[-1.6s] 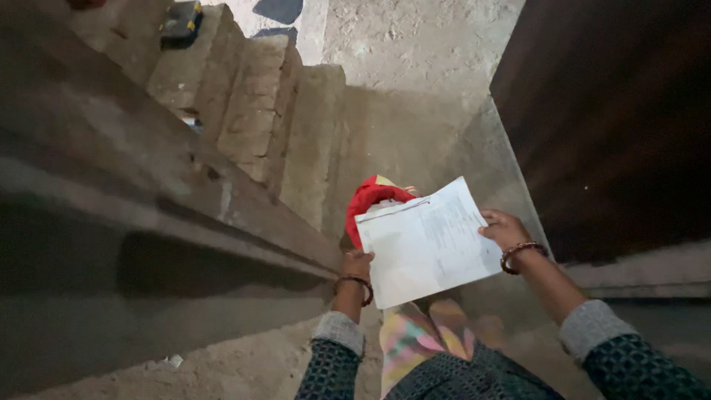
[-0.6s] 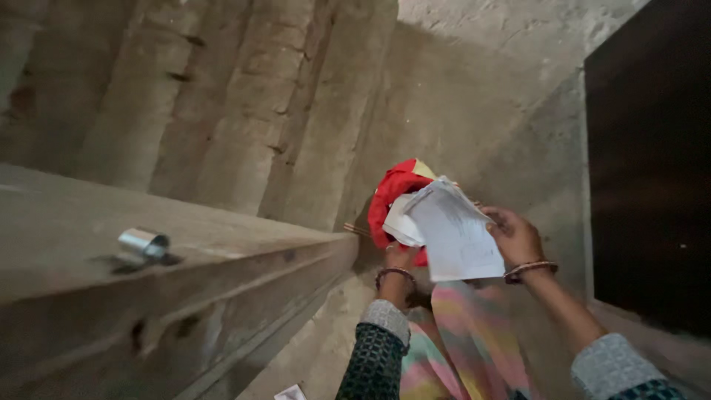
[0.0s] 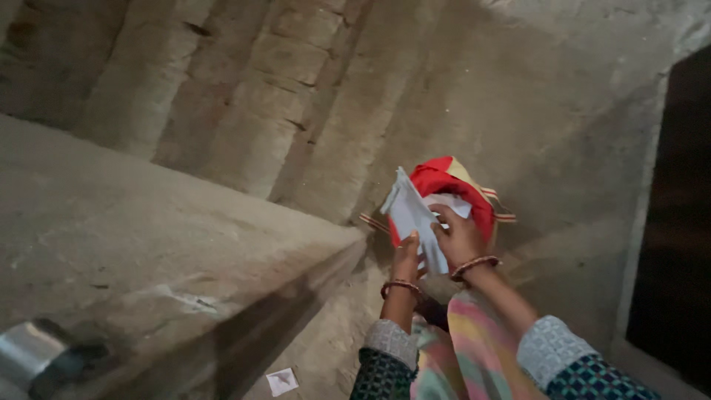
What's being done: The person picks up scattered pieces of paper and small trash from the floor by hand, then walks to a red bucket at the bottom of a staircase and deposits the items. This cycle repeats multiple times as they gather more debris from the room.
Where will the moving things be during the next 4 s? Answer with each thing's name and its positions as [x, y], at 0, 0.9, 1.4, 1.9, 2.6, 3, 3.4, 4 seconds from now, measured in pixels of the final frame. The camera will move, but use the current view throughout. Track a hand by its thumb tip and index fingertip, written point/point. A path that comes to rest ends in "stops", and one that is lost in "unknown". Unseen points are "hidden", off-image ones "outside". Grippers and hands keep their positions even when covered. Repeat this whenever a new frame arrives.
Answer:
large white printed sheet: [413, 220] [372, 203] [372, 203] hidden hidden hidden hidden hidden
left hand: [415, 233]/[416, 235] [409, 232]/[391, 209] [442, 256]/[422, 210] [422, 301]/[404, 260] outside outside outside outside
right hand: [432, 224]/[433, 207] [409, 231]/[406, 201] [439, 235]/[430, 204] [426, 292]/[412, 250] outside outside outside outside

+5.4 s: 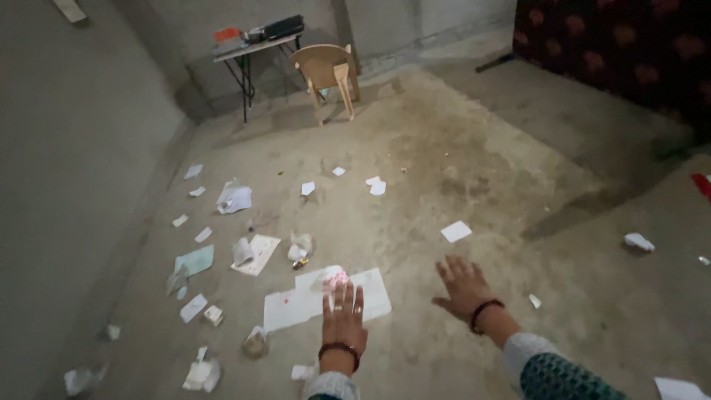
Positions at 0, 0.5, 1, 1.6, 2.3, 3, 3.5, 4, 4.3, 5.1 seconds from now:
small red and white wrapper: [404, 170] [404, 170] [404, 170] [404, 170] [404, 170] [404, 170] [404, 170] [404, 170] [404, 170] [403, 142]
left hand: [357, 329]/[356, 287] [345, 253]/[343, 221] [327, 212]/[329, 188] [328, 171]/[325, 152] [328, 136]/[329, 122] [348, 126]/[350, 124] [375, 128]/[375, 129] [392, 159]/[393, 160] [398, 170]/[402, 170] [401, 144]/[399, 148]
right hand: [435, 301]/[440, 263] [386, 213]/[400, 184] [366, 179]/[381, 164] [365, 142]/[374, 134] [380, 130]/[389, 124] [392, 134]/[398, 134] [414, 148]/[420, 151] [411, 162]/[415, 163] [407, 175]/[409, 173] [401, 140]/[403, 140]

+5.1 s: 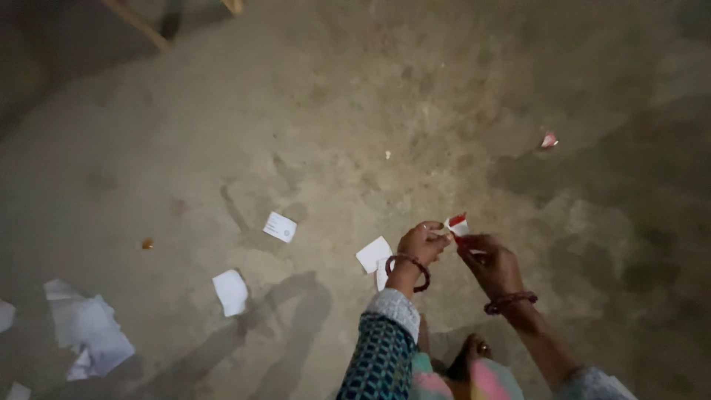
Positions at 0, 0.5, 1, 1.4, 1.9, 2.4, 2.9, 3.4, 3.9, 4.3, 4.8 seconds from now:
small red and white wrapper: [457, 227] [492, 284] [633, 326] outside outside outside outside outside hidden outside outside
left hand: [452, 240]/[441, 229] [479, 285]/[468, 267] [613, 316]/[589, 315] outside outside outside outside outside outside unknown
right hand: [463, 253]/[464, 241] [518, 340]/[515, 320] outside outside outside outside unknown

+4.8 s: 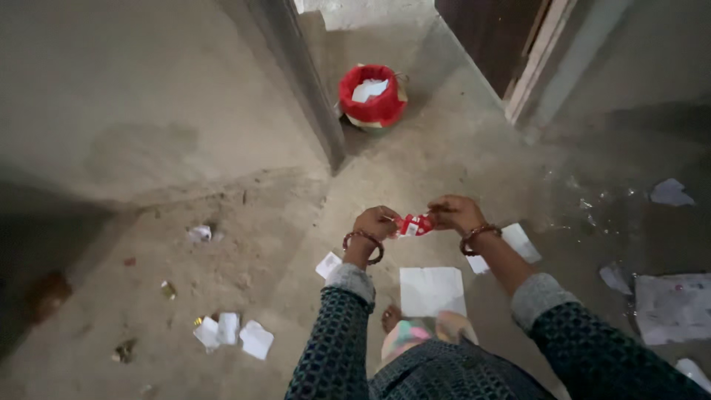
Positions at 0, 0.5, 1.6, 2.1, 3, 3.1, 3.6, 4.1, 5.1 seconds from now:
small red and white wrapper: [413, 226] [403, 164] [393, 52] [376, 41] hidden hidden hidden hidden hidden
left hand: [394, 225]/[397, 219] [386, 161]/[389, 156] [379, 53]/[377, 51] [361, 42]/[357, 41] [356, 24]/[350, 27] [356, 21]/[349, 24] [354, 17]/[335, 18] [341, 40]/[324, 24] [351, 152]/[320, 138]
right hand: [435, 214]/[432, 206] [421, 160]/[418, 154] [406, 44]/[404, 44] [387, 39]/[387, 38] [379, 40]/[378, 42] [377, 35]/[376, 37] [358, 15]/[350, 9] [353, 37]/[330, 27] [353, 135]/[319, 139]

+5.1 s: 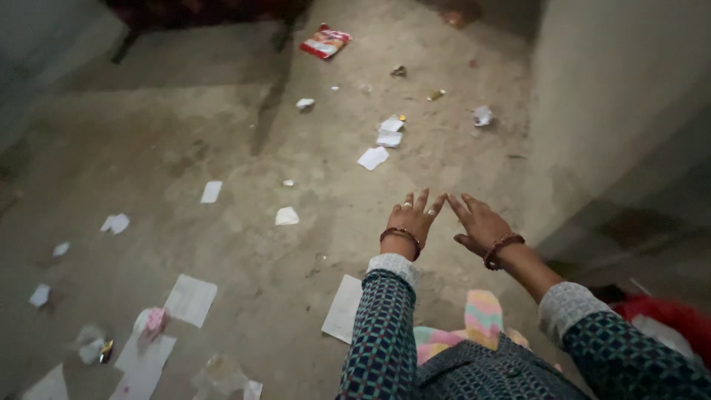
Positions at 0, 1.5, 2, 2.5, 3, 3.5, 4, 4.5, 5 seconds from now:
left hand: [421, 223]/[443, 191] [288, 172]/[262, 146] [215, 157]/[187, 133] [158, 144]/[125, 131] [99, 167]/[73, 158] [60, 184]/[34, 177] [18, 173]/outside [18, 158]/[3, 151] outside
right hand: [458, 239]/[451, 194] [292, 173]/[269, 144] [219, 159]/[193, 128] [164, 146]/[129, 124] [107, 161]/[73, 151] [69, 177]/[34, 170] [31, 161]/[3, 158] [35, 148]/[14, 143] [41, 154]/[40, 151]

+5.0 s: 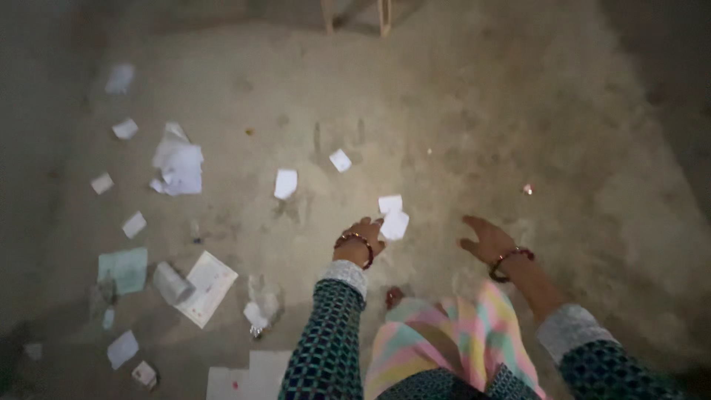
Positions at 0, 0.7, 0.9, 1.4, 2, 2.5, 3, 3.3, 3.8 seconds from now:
torn white notebook paper piece: [394, 226] [394, 226] [394, 226] [399, 224] [407, 208] [407, 192] [401, 187] [391, 179] [345, 186]
left hand: [382, 245]/[380, 222] [393, 232]/[390, 224] [395, 229]/[391, 224] [397, 233]/[385, 220] [405, 219]/[397, 224] [396, 196]/[386, 193] [388, 194]/[380, 186] [376, 190]/[368, 189] [327, 202]/[321, 209]
right hand: [460, 243]/[464, 217] [430, 222]/[433, 215] [423, 222]/[425, 217] [407, 235]/[412, 234] [410, 215]/[410, 215] [420, 189]/[417, 189] [421, 189]/[421, 191] [415, 179]/[418, 184] [366, 179]/[368, 182]

